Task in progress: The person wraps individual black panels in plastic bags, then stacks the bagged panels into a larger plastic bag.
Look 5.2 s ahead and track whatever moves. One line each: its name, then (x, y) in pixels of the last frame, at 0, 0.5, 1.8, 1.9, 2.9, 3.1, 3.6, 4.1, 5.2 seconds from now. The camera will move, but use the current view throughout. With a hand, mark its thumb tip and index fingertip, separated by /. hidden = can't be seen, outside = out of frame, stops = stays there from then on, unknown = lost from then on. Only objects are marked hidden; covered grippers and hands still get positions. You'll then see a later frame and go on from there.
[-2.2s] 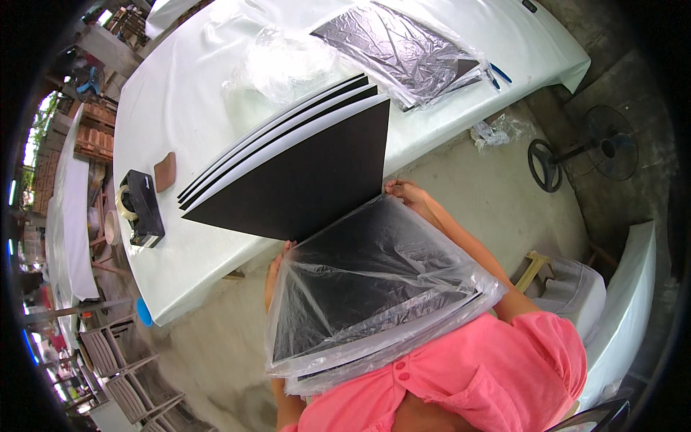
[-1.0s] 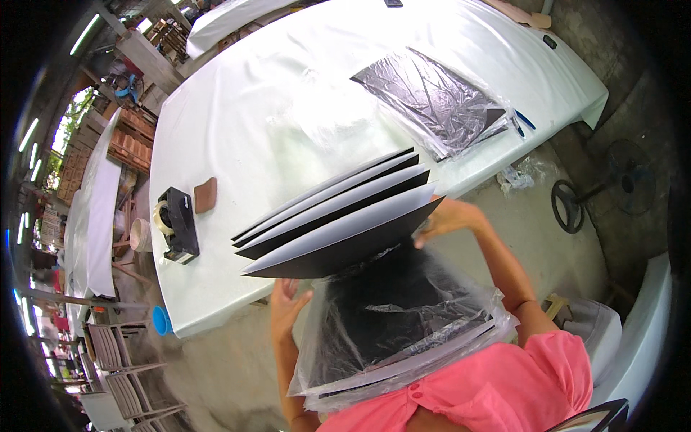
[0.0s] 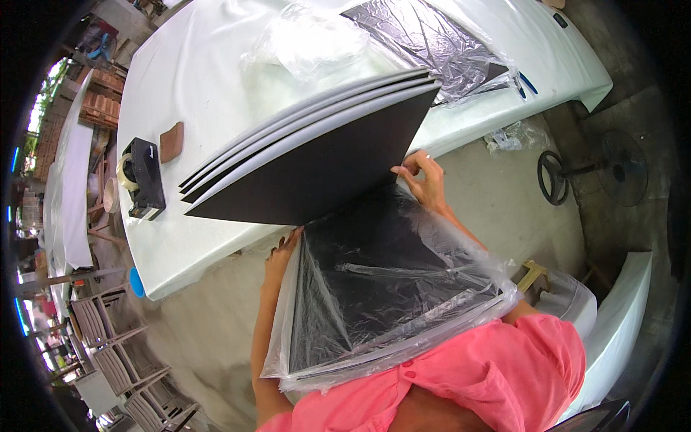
stack of bagged black panels: (383, 281) (378, 283) (392, 302) (390, 302) (391, 282) stops
clear plastic bag: hidden hidden hidden hidden hidden hidden (328, 42) outside outside
left hand: (294, 251)/(298, 225) (294, 239)/(293, 232) (317, 280)/(329, 261) (310, 278)/(320, 259) (297, 221)/(298, 222) (295, 232)/(289, 234) (253, 256)/(247, 229) (239, 100)/(136, 50) unknown
right hand: (395, 171)/(408, 166) (394, 183)/(399, 182) (400, 197)/(399, 200) (397, 197)/(399, 195) (382, 178)/(384, 170) (391, 183)/(392, 175) (359, 39)/(347, 36) outside (305, 73)/(301, 60)

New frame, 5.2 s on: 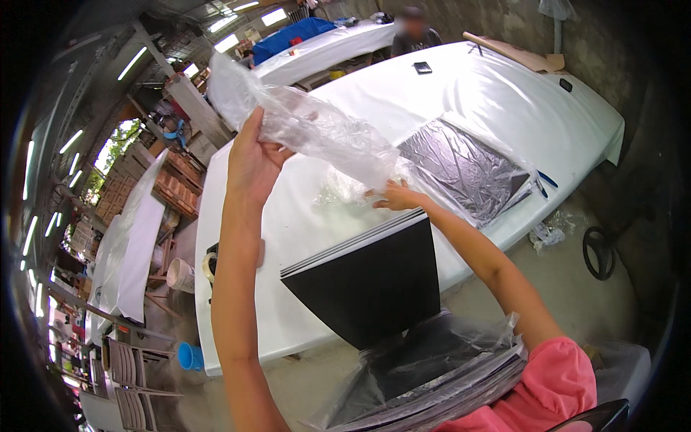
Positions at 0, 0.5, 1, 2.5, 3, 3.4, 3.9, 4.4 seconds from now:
clear plastic bag: (308, 124) (269, 170) (436, 302) (408, 272) (437, 267) (423, 307) (391, 352) (383, 356)
left hand: (258, 113)/(283, 104) (276, 181)/(286, 140) (328, 351)/(313, 289) (272, 342)/(280, 314) (328, 332)/(321, 296) (381, 318)/(367, 286) (372, 320)/(377, 300) (378, 329)/(384, 308)
right hand: (369, 210)/(365, 197) (373, 198)/(378, 159) (455, 209)/(461, 209) (481, 221)/(479, 195) (430, 356)/(419, 346) (401, 318)/(389, 297) (398, 345)/(379, 350) (398, 352)/(389, 343)

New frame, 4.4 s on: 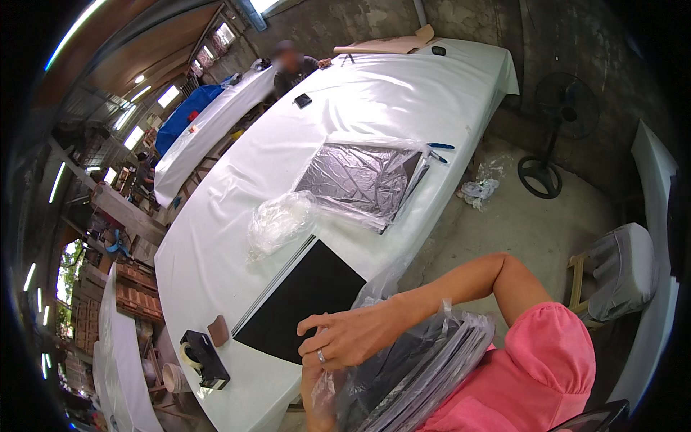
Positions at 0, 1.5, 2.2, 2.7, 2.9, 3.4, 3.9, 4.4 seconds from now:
clear plastic bag: (340, 373) (350, 356) (352, 355) (336, 332) (334, 324) (336, 316) (338, 331) (349, 370)
left hand: (327, 352)/(328, 333) (332, 351)/(318, 323) (339, 352)/(342, 337) (269, 342)/(283, 320) (277, 334)/(288, 307) (302, 329)/(299, 307) (308, 335)/(301, 311) (330, 362)/(331, 335)
right hand: (344, 365)/(332, 360) (331, 339)/(319, 326) (327, 336)/(307, 315) (340, 285)/(335, 273) (347, 278)/(343, 266) (347, 286)/(337, 265) (341, 315)/(325, 297) (346, 376)/(331, 369)

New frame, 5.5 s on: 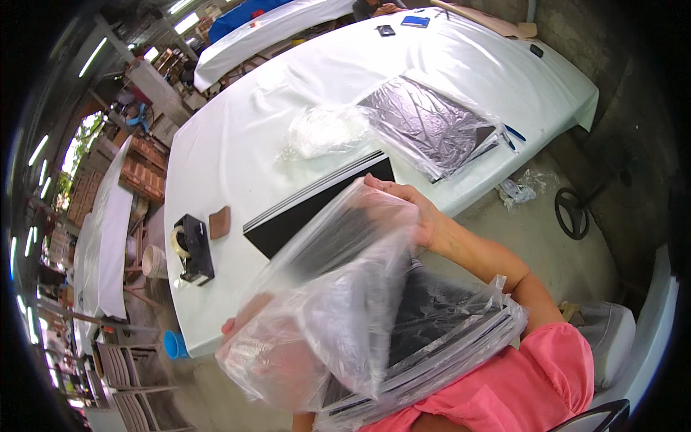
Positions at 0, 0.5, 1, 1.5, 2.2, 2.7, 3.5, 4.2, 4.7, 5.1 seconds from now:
black panel with white back: hidden hidden hidden hidden (333, 224) (339, 272) (358, 278) (355, 272) (360, 257) (360, 256)
clear plastic bag: (324, 297) (315, 327) (313, 307) (405, 274) (359, 234) (325, 258) (346, 259) (345, 259) (350, 245) (334, 245)
left hand: (334, 334)/(316, 303) (281, 317)/(260, 286) (356, 345)/(330, 303) (349, 347)/(369, 305) (288, 291)/(289, 266) (251, 276)/(231, 246) (296, 300)/(309, 283) (293, 314)/(290, 284) (307, 314)/(310, 293) (261, 286)/(250, 241)
right hand: (376, 194)/(372, 202) (403, 288)/(400, 301) (408, 287)/(393, 287) (465, 195)/(407, 195) (416, 197)/(398, 167) (424, 208)/(425, 196) (412, 207)/(399, 203) (429, 188)/(414, 184) (430, 215)/(413, 203) (425, 202)/(412, 189)

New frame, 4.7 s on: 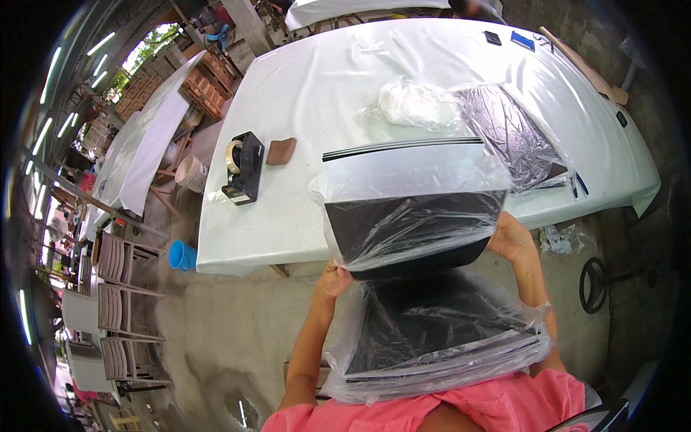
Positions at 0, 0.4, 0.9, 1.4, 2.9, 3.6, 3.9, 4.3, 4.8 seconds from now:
black panel with white back: (412, 232) (414, 231) (411, 230) (418, 296) (423, 308) stops
clear plastic bag: (412, 216) (413, 207) (410, 214) (418, 296) (423, 308) stops
clear plastic bag: hidden hidden hidden hidden (419, 101) (425, 68) (409, 77) (354, 19) (358, 47)
left hand: (336, 269)/(345, 250) (320, 222)/(317, 174) (346, 240)/(338, 224) (366, 272)/(379, 260) (279, 227)/(274, 186) (397, 75)/(369, 32) (393, 33)/(384, 44) outside (142, 99)/(177, 19)
right hand: (490, 220)/(478, 203) (491, 206)/(483, 189) (482, 217)/(476, 201) (473, 238)/(467, 223) (448, 109)/(437, 103) (407, 33)/(411, 30) (386, 39)/(399, 13) (427, 88)/(428, 83) (465, 125)/(446, 122)

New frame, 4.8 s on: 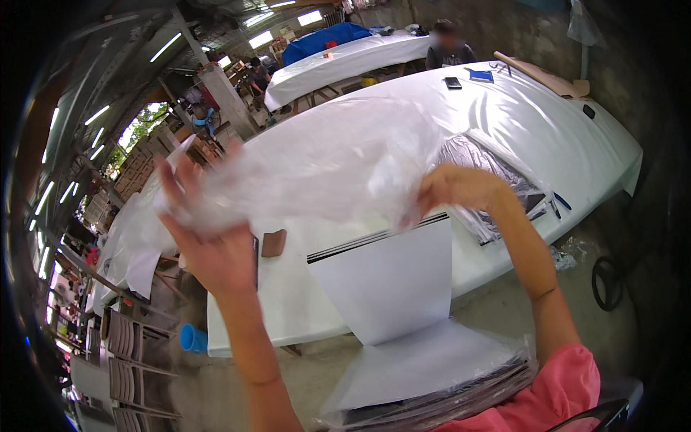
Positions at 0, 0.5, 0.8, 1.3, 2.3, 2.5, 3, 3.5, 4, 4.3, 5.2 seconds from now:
clear plastic bag: (313, 167) (399, 271) (387, 269) (400, 295) (395, 331) (441, 306) (417, 313) (394, 321) (387, 339) (385, 329) (447, 296)
left hand: (155, 229)/(168, 158) (340, 327)/(333, 266) (348, 276)/(346, 246) (360, 290)/(361, 256) (397, 310)/(409, 266) (410, 309)/(415, 284) (442, 311)/(429, 303) (321, 348)/(333, 317) (308, 336)/(315, 288) (340, 345)/(370, 299) (369, 393)/(409, 377)
right hand: (425, 203)/(409, 204) (417, 273)/(403, 235) (420, 259)/(416, 221) (444, 267)/(444, 234) (416, 326)/(403, 314) (453, 276)/(458, 268) (400, 266)/(405, 261) (453, 225)/(441, 229) (470, 226)/(446, 227) (452, 315)/(437, 313) (505, 195)/(480, 191)

